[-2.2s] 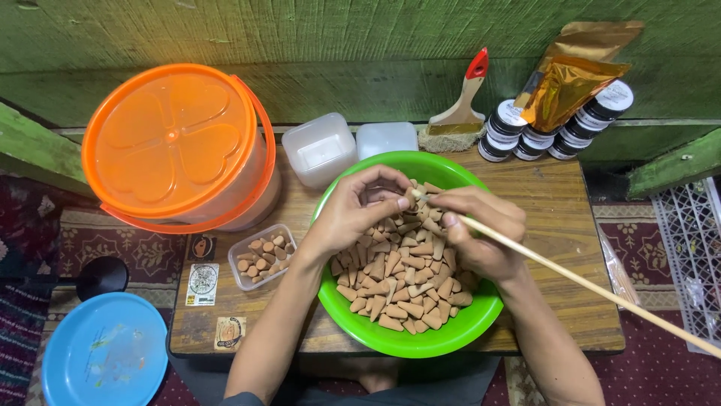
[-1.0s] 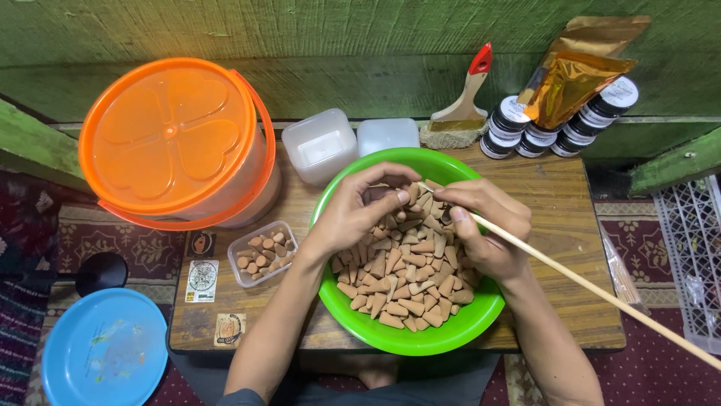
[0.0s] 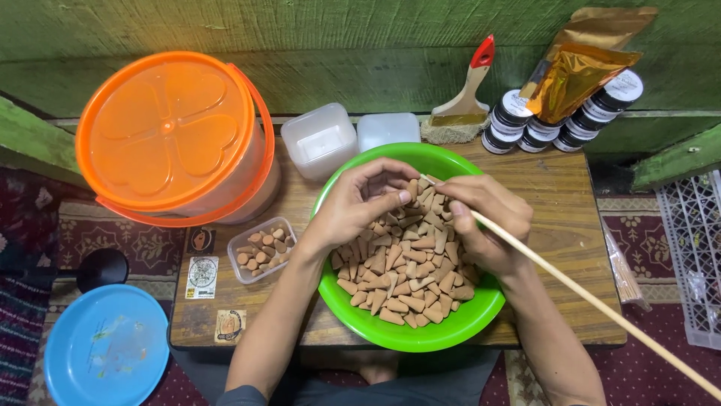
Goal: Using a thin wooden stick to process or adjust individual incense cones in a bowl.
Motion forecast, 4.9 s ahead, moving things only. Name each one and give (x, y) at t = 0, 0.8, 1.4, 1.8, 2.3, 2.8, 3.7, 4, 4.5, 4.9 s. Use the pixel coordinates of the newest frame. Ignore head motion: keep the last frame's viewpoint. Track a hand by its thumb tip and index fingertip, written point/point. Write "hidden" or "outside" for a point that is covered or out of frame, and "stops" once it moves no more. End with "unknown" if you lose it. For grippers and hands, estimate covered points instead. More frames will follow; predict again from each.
long thin wooden-handled brush: (571, 284) (571, 268) (570, 279) (570, 267) (569, 258) (567, 271) (565, 281) (564, 263) (564, 268) (563, 270)
right hand: (456, 202)/(438, 192) (445, 204)/(427, 201) (461, 194)/(442, 186) (453, 196)/(434, 193) (444, 207)/(424, 205) (449, 206)/(432, 200) (452, 204)/(434, 195) (444, 211)/(425, 207) (447, 204)/(429, 199) (443, 210)/(424, 207)

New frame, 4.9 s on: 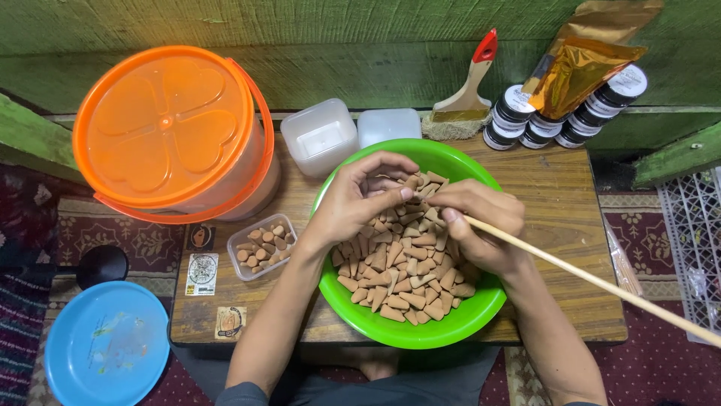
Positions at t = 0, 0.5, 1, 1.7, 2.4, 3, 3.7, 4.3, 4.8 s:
long thin wooden-handled brush: (570, 268) (572, 259) (586, 261) (595, 261) (609, 260) (553, 220) (508, 206) (510, 205) (568, 227)
tan incense cone: (410, 184) (410, 182) (418, 182) (408, 175) (407, 169) (301, 212) (255, 247) (267, 242) hidden
left hand: (411, 193)/(414, 162) (410, 192)/(416, 171) (413, 189)/(424, 166) (403, 177)/(406, 155) (399, 170)/(405, 152) (303, 226)/(305, 198) (245, 267)/(247, 252) (256, 267)/(263, 253) (351, 250)/(355, 234)
right hand: (447, 206)/(428, 202) (451, 190)/(432, 187) (455, 191)/(434, 189) (465, 191)/(444, 187) (450, 194)/(433, 187) (465, 179)/(451, 167) (455, 182)/(441, 170) (457, 183)/(444, 170) (466, 178)/(451, 170)

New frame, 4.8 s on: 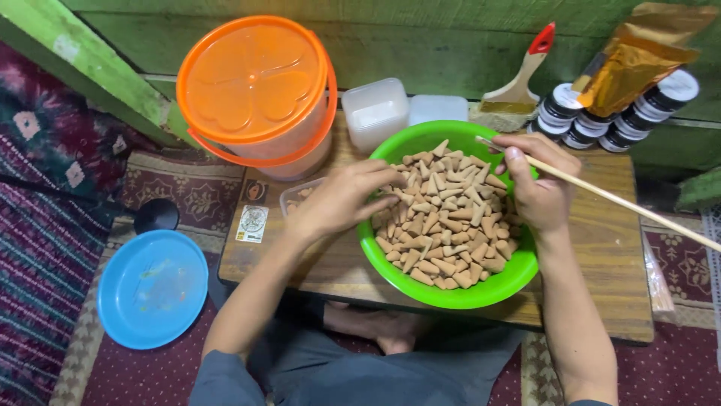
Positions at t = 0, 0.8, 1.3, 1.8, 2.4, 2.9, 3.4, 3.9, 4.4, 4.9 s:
long thin wooden-handled brush: (599, 193) (602, 203) (639, 218) (636, 217) (613, 213) (609, 217) (610, 227) (612, 211) (611, 216) (610, 223)
tan incense cone: hidden (436, 151) (461, 130) (460, 143) (454, 145) (456, 156) stops
left hand: (393, 201)/(399, 187) (426, 178)/(433, 156) (461, 142)/(464, 121) (458, 149)/(463, 130) (453, 155)/(454, 135) (455, 167)/(458, 149) (452, 162)/(463, 149) (456, 158)/(468, 135) stops
right hand: (507, 145)/(493, 138) (505, 145)/(490, 138) (509, 147)/(506, 133) (491, 160)/(483, 154) (487, 165)/(475, 163) (489, 164)/(477, 159) (491, 160)/(480, 155) (484, 166)/(471, 163) stops

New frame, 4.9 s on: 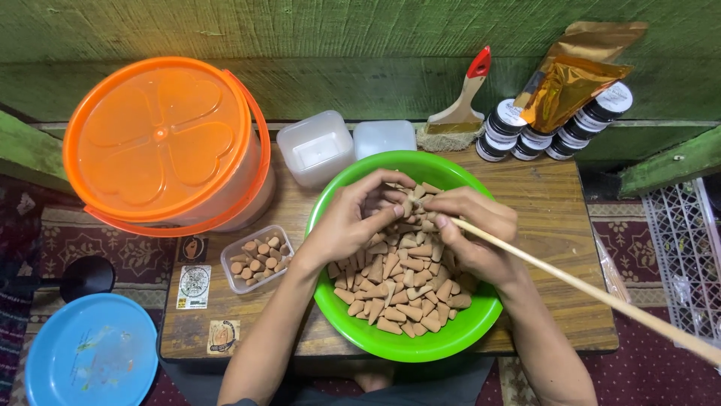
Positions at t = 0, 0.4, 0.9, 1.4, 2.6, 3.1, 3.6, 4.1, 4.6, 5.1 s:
long thin wooden-handled brush: (572, 281) (568, 270) (569, 271) (532, 234) (628, 213) (610, 280) (595, 267) (589, 269) (590, 282) (584, 287)
tan incense cone: (407, 205) (407, 201) (406, 194) (406, 178) (404, 189) (407, 192) (402, 193) (401, 192) (407, 196) (405, 197)
left hand: (405, 210)/(414, 180) (404, 208)/(413, 182) (397, 203)/(409, 173) (393, 192)/(411, 167) (401, 199)/(406, 165) (403, 198)/(411, 165) (399, 200)/(406, 166) (402, 203)/(402, 167) (407, 206)/(408, 170) (402, 205)/(413, 175)
right hand: (436, 214)/(425, 210) (435, 218)/(423, 218) (439, 216)/(425, 212) (443, 209)/(433, 192) (438, 179)/(432, 170) (443, 210)/(429, 203) (446, 212)/(433, 208) (438, 218)/(424, 218) (440, 214)/(426, 209) (441, 206)/(429, 200)

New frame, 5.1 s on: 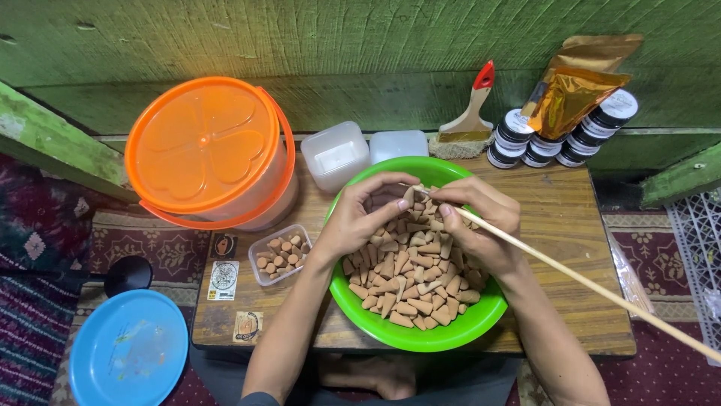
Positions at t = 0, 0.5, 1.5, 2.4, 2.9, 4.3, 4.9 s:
long thin wooden-handled brush: (569, 272) (566, 279) (561, 276) (568, 269) (566, 269) (565, 257) (570, 278)
right hand: (440, 204)/(430, 198) (440, 205)/(431, 200) (434, 209)/(424, 208) (437, 208)/(426, 209) (441, 202)/(431, 200) (435, 211)/(422, 212) (440, 204)/(430, 202)

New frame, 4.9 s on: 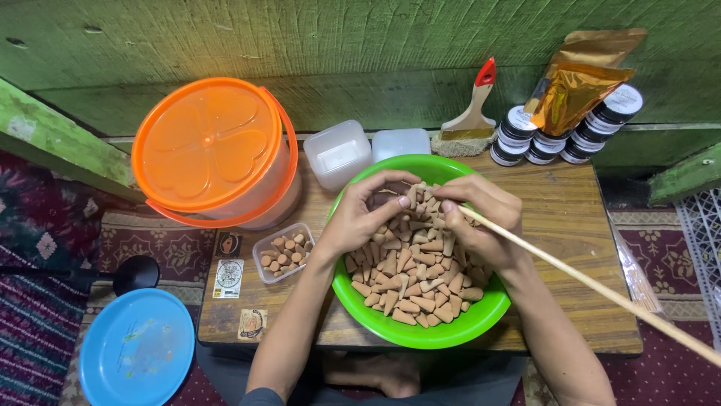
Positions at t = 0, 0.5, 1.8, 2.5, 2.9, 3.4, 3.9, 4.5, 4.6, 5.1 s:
long thin wooden-handled brush: (572, 273) (574, 276) (569, 262) (574, 271) (571, 255) (572, 260) (581, 273) (579, 287) (579, 287) (578, 272)
left hand: (405, 196)/(414, 174) (411, 203)/(420, 176) (406, 191)/(409, 162) (419, 207)/(425, 182) (401, 193)/(409, 168) (404, 194)/(411, 168) (413, 199)/(418, 172) stops
right hand: (442, 200)/(432, 197) (442, 199)/(432, 197) (441, 212)/(429, 211) (447, 198)/(434, 193) (439, 212)/(424, 213) (439, 209)/(426, 211) (442, 206)/(429, 205) (449, 199)/(436, 194) (444, 203)/(431, 200) (443, 209)/(427, 204)

